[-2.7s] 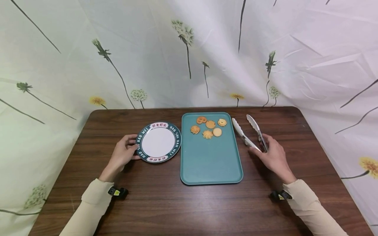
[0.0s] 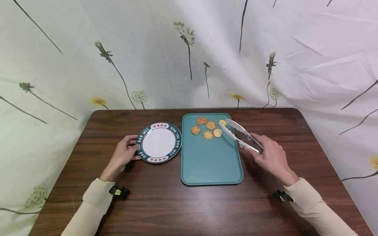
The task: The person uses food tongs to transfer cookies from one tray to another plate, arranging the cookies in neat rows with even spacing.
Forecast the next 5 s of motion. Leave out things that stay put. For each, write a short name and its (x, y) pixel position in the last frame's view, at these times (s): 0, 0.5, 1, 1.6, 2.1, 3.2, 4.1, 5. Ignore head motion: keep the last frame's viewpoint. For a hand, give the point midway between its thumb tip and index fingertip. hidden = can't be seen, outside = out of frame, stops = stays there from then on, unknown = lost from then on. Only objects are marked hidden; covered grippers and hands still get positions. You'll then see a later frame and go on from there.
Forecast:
white-tipped metal tongs: (243, 137) (241, 139) (238, 141) (239, 142) (238, 141) (240, 140) (231, 136) (209, 135)
pale round cookie: (217, 133) (217, 133) (217, 133) (217, 133) (217, 132) (218, 131) (210, 128) (188, 128)
right hand: (240, 141) (237, 144) (236, 144) (236, 145) (235, 145) (237, 143) (229, 139) (206, 138)

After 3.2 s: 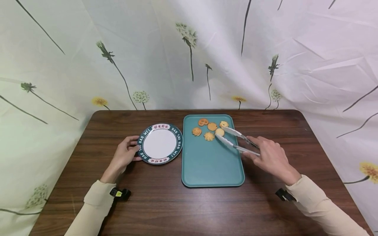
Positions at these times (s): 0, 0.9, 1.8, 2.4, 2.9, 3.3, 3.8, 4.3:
white-tipped metal tongs: (241, 142) (232, 138) (210, 137) (200, 140) (193, 139) (188, 139) (182, 138) (178, 137)
pale round cookie: (220, 132) (211, 129) (190, 130) (180, 135) (173, 135) (168, 135) (163, 135) (159, 134)
right hand: (238, 145) (230, 141) (207, 140) (198, 143) (190, 142) (185, 142) (179, 141) (175, 139)

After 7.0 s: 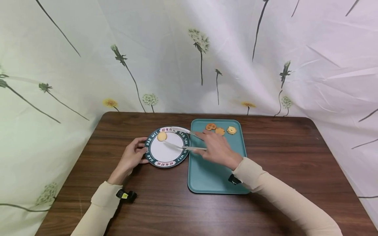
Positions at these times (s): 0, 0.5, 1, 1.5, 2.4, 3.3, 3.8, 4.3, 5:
white-tipped metal tongs: (188, 140) (194, 138) (206, 134) (217, 135) (230, 138) (236, 139) stops
right hand: (186, 142) (193, 140) (204, 137) (214, 137) (227, 139) (234, 141) stops

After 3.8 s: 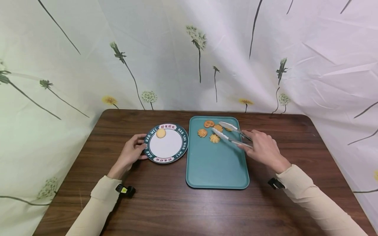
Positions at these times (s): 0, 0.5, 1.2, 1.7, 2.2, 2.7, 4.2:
white-tipped metal tongs: (235, 136) (236, 136) (235, 136) (236, 135) (232, 133) (224, 132) (202, 136)
golden-brown round cookie: (218, 128) (218, 128) (218, 128) (218, 127) (213, 125) (205, 124) (183, 129)
right hand: (233, 138) (233, 138) (232, 138) (233, 137) (229, 136) (221, 135) (199, 138)

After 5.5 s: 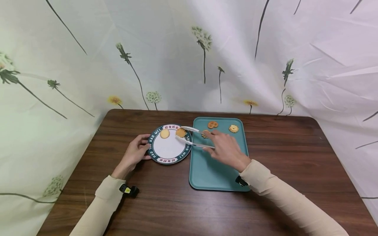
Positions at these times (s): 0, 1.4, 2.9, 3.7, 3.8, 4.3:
white-tipped metal tongs: (199, 138) (195, 138) (197, 140) (212, 133) (214, 133) (221, 132)
right hand: (195, 141) (191, 140) (194, 142) (207, 135) (209, 135) (215, 134)

